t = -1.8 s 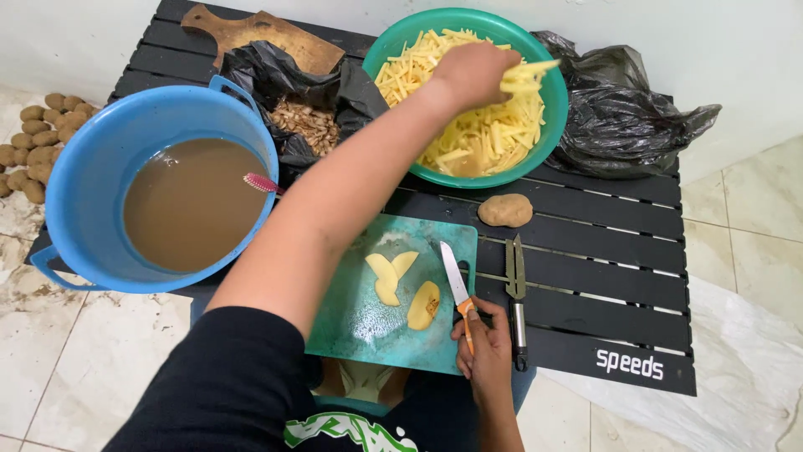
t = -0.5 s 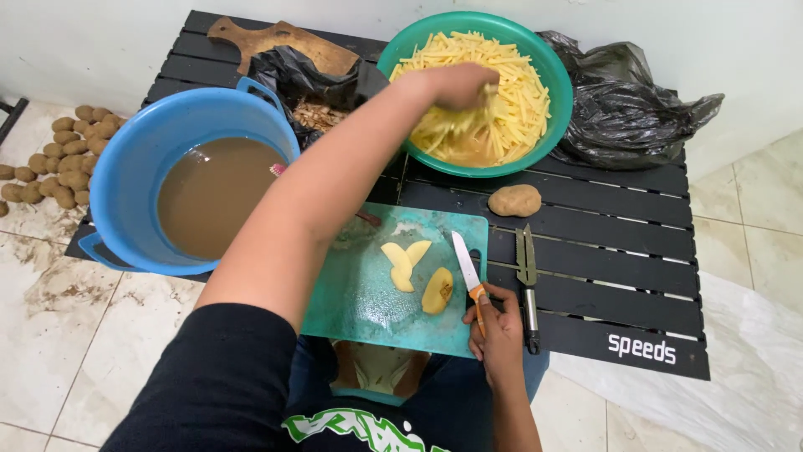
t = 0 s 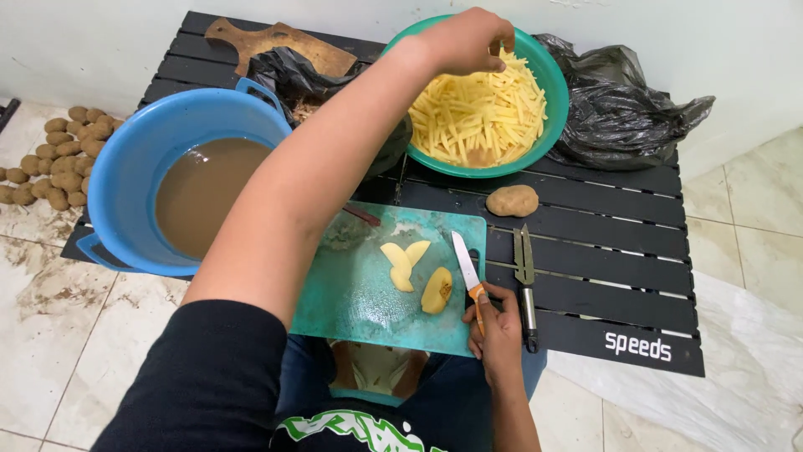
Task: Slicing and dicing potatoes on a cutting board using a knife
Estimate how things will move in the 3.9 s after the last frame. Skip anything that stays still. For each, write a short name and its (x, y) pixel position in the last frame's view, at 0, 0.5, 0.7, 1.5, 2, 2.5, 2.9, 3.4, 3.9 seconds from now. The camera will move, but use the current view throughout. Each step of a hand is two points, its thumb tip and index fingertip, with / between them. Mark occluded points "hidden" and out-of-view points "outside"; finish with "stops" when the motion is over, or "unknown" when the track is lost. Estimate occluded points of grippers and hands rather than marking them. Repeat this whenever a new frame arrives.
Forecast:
orange-handled knife: (473, 282) (466, 281) (464, 284) (431, 297) (413, 308) (368, 309) (341, 289) (337, 282) (349, 334)
peeled potato slice: (395, 256) (395, 256) (395, 256) (382, 253) (335, 277) (330, 277) stops
left hand: (496, 68)/(504, 48) (482, 157)/(479, 134) (474, 154)/(484, 117) (379, 258)/(380, 246) (332, 276)/(332, 270) (332, 287)/(332, 272) (333, 286)/(331, 266) stops
right hand: (483, 298)/(483, 286) (481, 298)/(476, 285) (478, 298)/(476, 286) (445, 316)/(447, 299) (417, 330)/(422, 310) (377, 325)/(376, 307) (345, 307)/(345, 291) (340, 298)/(342, 285) (349, 355)/(353, 330)

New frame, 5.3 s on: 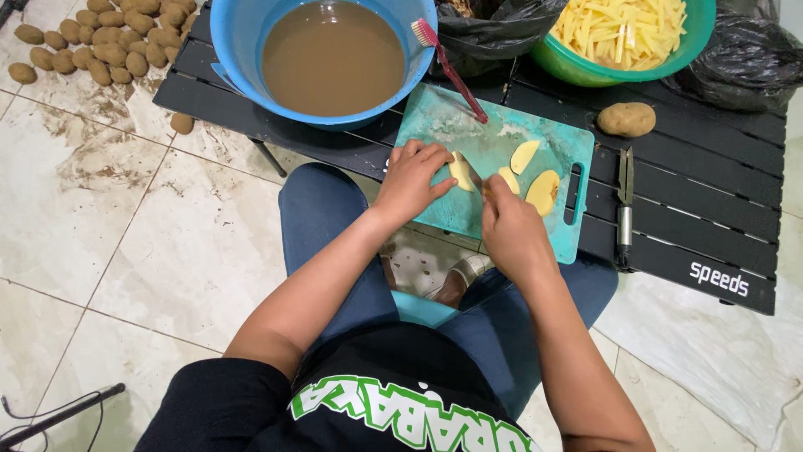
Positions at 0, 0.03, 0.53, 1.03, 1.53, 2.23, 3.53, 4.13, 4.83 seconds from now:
orange-handled knife: (482, 187) (483, 190) (507, 233) (477, 178) (477, 177) (496, 223) (504, 209) (657, 92) (621, 154)
peeled potato slice: (460, 171) (460, 171) (460, 170) (462, 174) (463, 173) (461, 171) (468, 171) (654, 21) (525, 129)
left hand: (452, 184)/(450, 165) (452, 184)/(449, 165) (451, 185)/(450, 164) (452, 182)/(449, 168) (452, 183)/(450, 168) (452, 182)/(448, 168) (435, 159)/(442, 152) (438, 162)/(440, 151) (527, 119)/(540, 120)
right hand: (486, 201)/(480, 192) (487, 204)/(481, 194) (512, 250)/(505, 231) (482, 192)/(477, 184) (481, 193)/(477, 182) (503, 239)/(497, 224) (524, 216)/(515, 205) (675, 112)/(679, 91) (627, 183)/(639, 158)

